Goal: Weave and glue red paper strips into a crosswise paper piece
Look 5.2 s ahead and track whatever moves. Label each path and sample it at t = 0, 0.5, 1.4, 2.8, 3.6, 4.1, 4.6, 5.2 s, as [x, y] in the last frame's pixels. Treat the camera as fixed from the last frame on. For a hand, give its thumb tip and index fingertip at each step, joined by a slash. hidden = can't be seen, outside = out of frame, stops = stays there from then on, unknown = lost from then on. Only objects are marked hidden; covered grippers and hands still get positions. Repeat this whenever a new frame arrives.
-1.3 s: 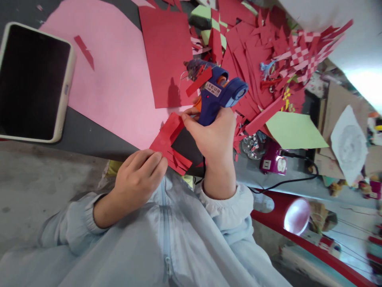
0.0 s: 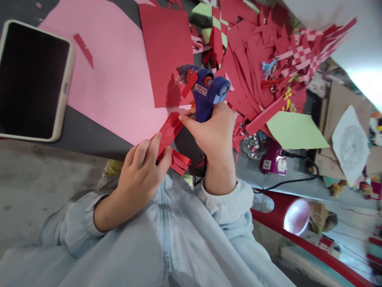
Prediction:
blue hot glue gun: [205, 90] [206, 95] [207, 99] [205, 96] [197, 96] stops
right hand: [182, 116]/[189, 110] [181, 118]/[188, 114] [181, 123]/[184, 117] [182, 121]/[185, 114] [177, 118]/[187, 115] [177, 120]/[184, 118] [176, 119]/[182, 116] [176, 118]/[179, 116]

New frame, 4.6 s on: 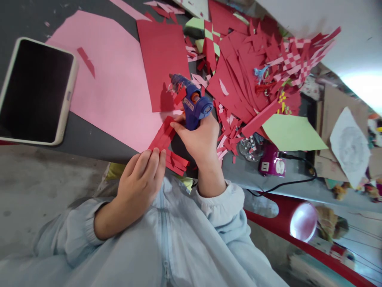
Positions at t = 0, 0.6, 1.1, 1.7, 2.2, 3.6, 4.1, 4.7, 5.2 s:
blue hot glue gun: [193, 102] [193, 102] [191, 103] [187, 104] [183, 105] [178, 102] stops
left hand: [157, 165]/[164, 153] [157, 164]/[164, 154] [156, 162]/[165, 151] [157, 163]/[165, 152] [156, 160]/[164, 149] [155, 141]/[157, 138] [153, 147]/[155, 146] [153, 147]/[158, 137] [154, 148]/[159, 142]
right hand: [173, 123]/[179, 120] [173, 123]/[176, 121] [174, 123]/[178, 120] [174, 124]/[176, 120] [173, 123]/[177, 115] [170, 121]/[175, 109] stops

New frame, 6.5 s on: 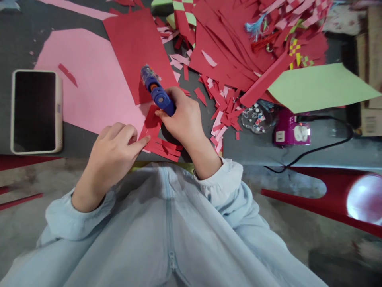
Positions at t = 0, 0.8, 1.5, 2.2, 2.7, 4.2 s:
left hand: [146, 143]/[140, 144] [146, 143]/[137, 149] [142, 143]/[145, 132] [139, 140]/[148, 131] [136, 143]/[147, 134] [147, 155]/[144, 141]

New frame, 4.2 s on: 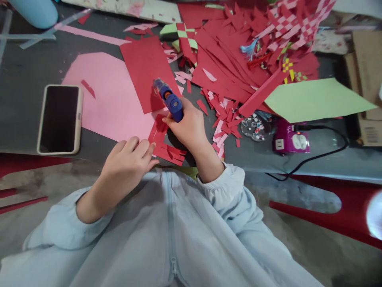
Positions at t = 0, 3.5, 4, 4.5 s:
blue hot glue gun: [169, 100] [244, 143] stops
L-shaped woven red paper strip piece: [161, 143] [164, 136] [158, 137] [166, 157]
right hand: [166, 119]/[167, 108] [208, 138]/[202, 126] [172, 138]/[170, 137] [178, 164]/[179, 158]

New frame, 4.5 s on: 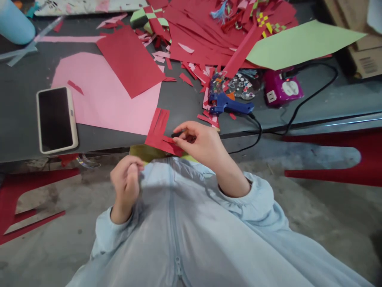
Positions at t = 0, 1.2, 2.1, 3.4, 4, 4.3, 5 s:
L-shaped woven red paper strip piece: [160, 136] [181, 167] [198, 179] [193, 178] [185, 169] [184, 169] [218, 172]
right hand: [174, 140]/[174, 135] [198, 180]/[197, 167] [198, 163]/[195, 162] [218, 155]/[214, 156] [247, 176]/[234, 172] [218, 175]/[216, 170] [218, 162]/[222, 161]

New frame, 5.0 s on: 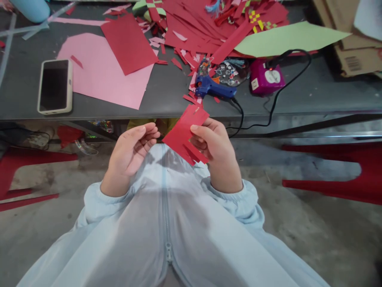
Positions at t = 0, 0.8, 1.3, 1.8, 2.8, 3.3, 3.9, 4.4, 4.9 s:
L-shaped woven red paper strip piece: [184, 136] [178, 135] [166, 139] [161, 138] [162, 137] [161, 137] [150, 134] [152, 133] [147, 131]
left hand: [147, 125]/[152, 127] [153, 132]/[143, 140] [162, 139]/[157, 143] [157, 140]/[153, 143] [158, 138]/[155, 142] [159, 138]/[152, 141] [145, 134]/[142, 136] [147, 135]/[145, 137] [142, 133]/[140, 135]
right hand: [187, 127]/[194, 132] [180, 131]/[188, 136] [168, 136]/[170, 141] [175, 131]/[175, 134] [180, 123]/[181, 128] [164, 146]/[165, 145] [225, 107]/[217, 113] [164, 147]/[164, 149] [191, 126]/[192, 127]

